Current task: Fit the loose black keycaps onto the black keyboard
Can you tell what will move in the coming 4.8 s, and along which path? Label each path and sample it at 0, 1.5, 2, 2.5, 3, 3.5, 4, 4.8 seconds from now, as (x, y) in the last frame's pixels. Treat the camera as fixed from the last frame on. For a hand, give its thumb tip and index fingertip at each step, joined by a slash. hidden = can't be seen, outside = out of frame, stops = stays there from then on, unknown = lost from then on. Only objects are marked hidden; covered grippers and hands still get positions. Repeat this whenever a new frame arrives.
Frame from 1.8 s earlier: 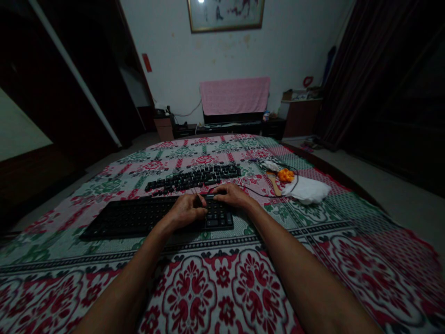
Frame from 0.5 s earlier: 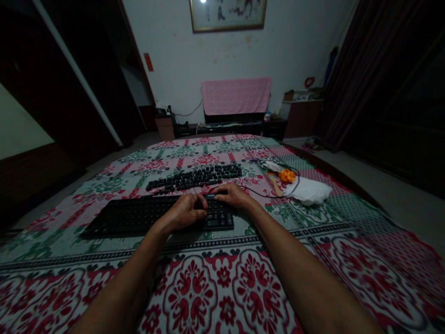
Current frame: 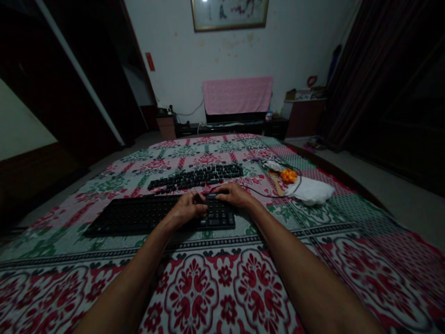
black keyboard: (164, 213) (164, 213) (164, 213) (164, 213) (164, 213) (162, 216) (171, 213) (189, 213)
left hand: (210, 208)/(204, 200) (215, 209)/(215, 210) (215, 209)/(213, 212) (210, 205)/(207, 210) (207, 205)/(209, 208) (174, 191)/(175, 188) (118, 205)/(109, 214) (128, 209)/(121, 215)
right hand: (216, 198)/(211, 195) (216, 198)/(212, 195) (218, 198)/(212, 196) (217, 198)/(212, 196) (200, 195)/(199, 191) (227, 181)/(228, 192) (235, 190)/(233, 200) (248, 188)/(247, 195)

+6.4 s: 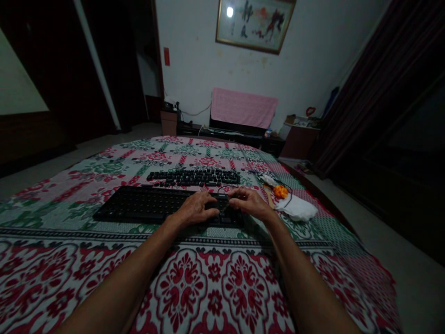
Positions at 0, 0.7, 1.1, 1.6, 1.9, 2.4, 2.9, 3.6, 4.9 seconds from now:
left hand: (217, 212)/(218, 204) (216, 226)/(216, 210) stops
right hand: (229, 202)/(229, 197) (226, 207)/(224, 204) (223, 209)/(220, 206) (224, 206)/(221, 204) (224, 208)/(221, 206) (224, 204)/(223, 202) (224, 209)/(222, 208) (224, 205)/(223, 202) (225, 208)/(222, 206)

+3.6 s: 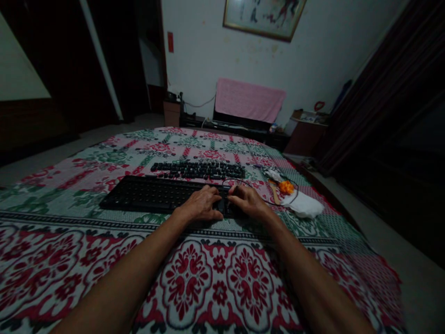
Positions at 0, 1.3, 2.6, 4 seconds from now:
small black keycap puller: (233, 192) (231, 196) (229, 189) (241, 170)
left hand: (223, 218)/(222, 204) (224, 218)/(222, 205) (220, 200)/(223, 196) (226, 181)/(226, 182)
right hand: (230, 198)/(229, 196) (231, 202)/(228, 200) (228, 194)/(227, 191) (235, 172)/(235, 170)

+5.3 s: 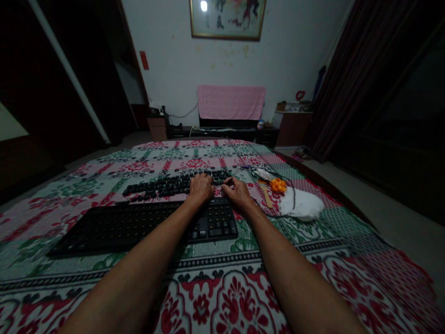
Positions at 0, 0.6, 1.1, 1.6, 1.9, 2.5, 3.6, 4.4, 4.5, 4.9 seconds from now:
small black keycap puller: (229, 183) (229, 183) (230, 183) (228, 196) (228, 204) (221, 210) (222, 208) (219, 205) (219, 199) (222, 203)
left hand: (213, 186)/(211, 185) (213, 188)/(209, 187) (209, 199)/(210, 199) (208, 209)/(210, 204) (208, 209)/(209, 203) (208, 209)/(209, 203) (209, 248)/(214, 207) stops
right hand: (223, 185)/(223, 184) (223, 185)/(223, 184) (223, 186)/(224, 184) (221, 205)/(222, 201) (223, 219)/(221, 212) (222, 223)/(214, 221) (217, 221)/(213, 219) (214, 220)/(213, 219) (212, 214)/(214, 213) (215, 218)/(216, 218)

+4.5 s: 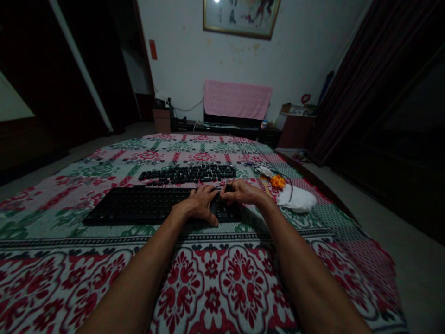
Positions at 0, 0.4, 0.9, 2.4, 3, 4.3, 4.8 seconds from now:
small black keycap puller: (228, 187) (231, 191) (229, 195) (226, 193) (232, 181) (249, 181) (250, 183)
left hand: (217, 227)/(221, 193) (217, 227)/(220, 193) (218, 227)/(220, 193) (218, 227)/(220, 194) (217, 226)/(221, 193) (214, 184)/(217, 180) (225, 180)/(225, 176)
right hand: (222, 199)/(222, 199) (225, 202)/(224, 203) (224, 206)/(221, 205) (220, 203)/(220, 203) (223, 190)/(222, 189) (245, 182)/(242, 182) (245, 182)/(242, 182)

